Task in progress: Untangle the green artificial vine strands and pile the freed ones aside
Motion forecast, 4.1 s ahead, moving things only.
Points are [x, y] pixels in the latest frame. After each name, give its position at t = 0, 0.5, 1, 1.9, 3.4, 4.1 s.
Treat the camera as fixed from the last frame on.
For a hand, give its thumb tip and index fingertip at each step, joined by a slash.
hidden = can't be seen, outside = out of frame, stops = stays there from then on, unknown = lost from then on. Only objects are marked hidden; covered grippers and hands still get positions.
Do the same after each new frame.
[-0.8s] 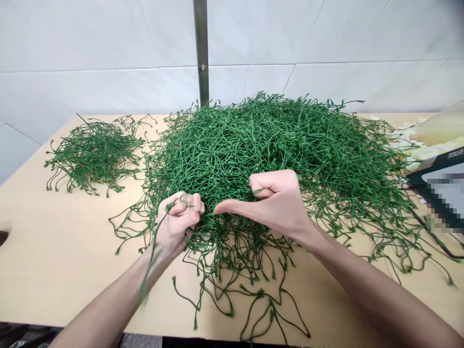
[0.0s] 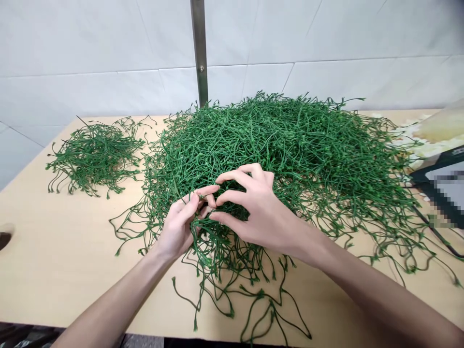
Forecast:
green branched vine sprig: [202, 213] [193, 208] [199, 201] [206, 200] [210, 217] [202, 190]
left hand: [201, 191]/[217, 189] [198, 190]/[211, 182] [203, 199]/[210, 186] [214, 208]/[207, 202] [215, 259]/[189, 227] [209, 198]/[201, 193]
right hand: [214, 211]/[219, 211] [245, 176]/[250, 178] [213, 219]/[213, 224] [224, 207]/[226, 218] unknown

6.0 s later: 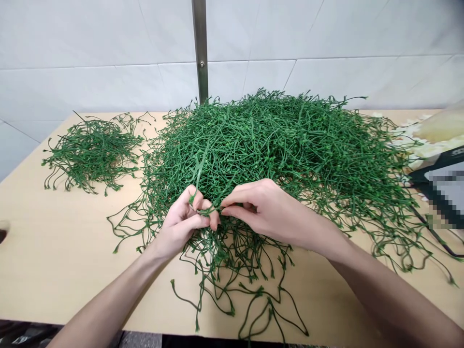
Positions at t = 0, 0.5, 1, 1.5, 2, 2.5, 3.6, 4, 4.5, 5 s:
green branched vine sprig: [203, 203] [207, 207] [204, 213] [186, 189] [190, 191] [197, 198] [201, 204] [203, 205] [207, 209] [203, 216]
left hand: [211, 220]/[193, 210] [211, 265]/[195, 218] [226, 249]/[190, 222] [196, 193]/[180, 195] [207, 198]/[187, 200] [209, 203]/[190, 198] [216, 220]/[194, 206] [221, 220]/[193, 211] [223, 219]/[201, 213] [210, 270]/[193, 220]
right hand: [226, 208]/[224, 220] [208, 273]/[235, 242] [194, 283]/[241, 241] [238, 166]/[240, 184] [219, 203]/[216, 202] [215, 218]/[221, 215] [222, 213]/[220, 219] [222, 216]/[222, 224] [228, 214]/[231, 224] [201, 278]/[236, 243]

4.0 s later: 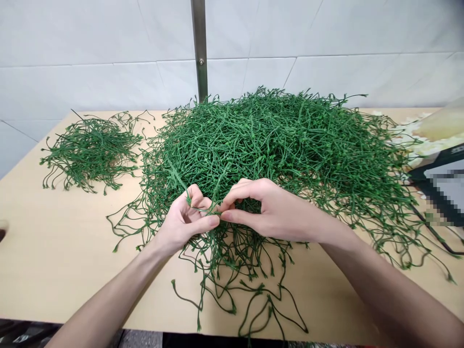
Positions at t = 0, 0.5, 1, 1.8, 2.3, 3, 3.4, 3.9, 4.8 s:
green branched vine sprig: [203, 204] [207, 207] [203, 215] [178, 191] [196, 192] [197, 193] [194, 199] [203, 199] [207, 205]
left hand: [221, 219]/[193, 210] [223, 217]/[201, 211] [210, 269]/[193, 219] [192, 198]/[181, 197] [206, 194]/[200, 181] [213, 206]/[195, 192] [212, 206]/[191, 193] [215, 209]/[194, 198] [215, 215]/[199, 206]
right hand: [222, 215]/[222, 222] [228, 213]/[231, 223] [202, 277]/[237, 241] [215, 197]/[253, 212] [213, 211]/[219, 216] [223, 210]/[231, 218] [225, 213]/[227, 213] [229, 208]/[226, 212] [225, 217]/[222, 221]

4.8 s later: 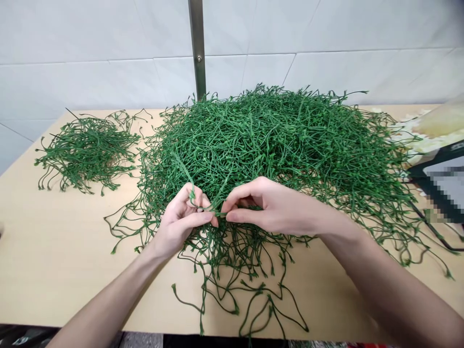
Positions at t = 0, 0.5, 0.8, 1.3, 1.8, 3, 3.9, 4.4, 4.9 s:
green branched vine sprig: [206, 205] [211, 207] [207, 212] [180, 196] [191, 188] [198, 195] [205, 196] [206, 204] [202, 196]
left hand: [213, 215]/[197, 206] [219, 209]/[209, 212] [220, 252]/[201, 217] [209, 216]/[178, 206] [200, 187]/[188, 184] [211, 204]/[196, 195] [219, 208]/[203, 202] [204, 253]/[207, 211] [213, 237]/[187, 206]
right hand: [224, 217]/[221, 221] [222, 222]/[238, 231] [207, 274]/[243, 234] [208, 233]/[274, 208] [231, 178]/[232, 164] [219, 205]/[220, 211] [229, 203]/[224, 214] [200, 258]/[239, 232] [202, 234]/[263, 211]

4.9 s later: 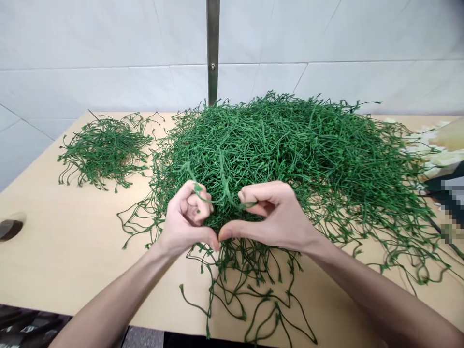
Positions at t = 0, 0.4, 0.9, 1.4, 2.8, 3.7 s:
green branched vine sprig: [216, 197] [219, 206] [205, 202] [207, 212] [243, 209] hidden
left hand: [226, 237]/[200, 206] [217, 214]/[215, 223] [217, 200]/[221, 210] [222, 210]/[220, 239] [270, 255]/[268, 229] [228, 139]/[230, 141]
right hand: [216, 233]/[276, 214] [213, 250]/[253, 228] [214, 229]/[250, 220] [213, 245]/[246, 234] [255, 187]/[253, 196] unknown

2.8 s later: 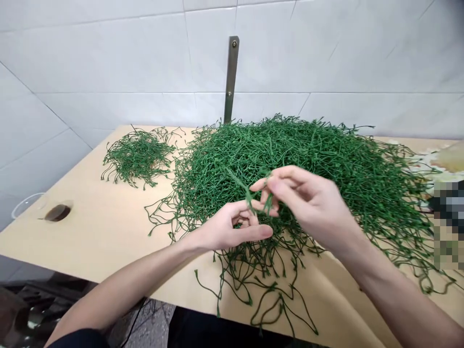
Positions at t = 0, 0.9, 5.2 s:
left hand: [275, 232]/[274, 220] [243, 149]/[245, 152] unknown

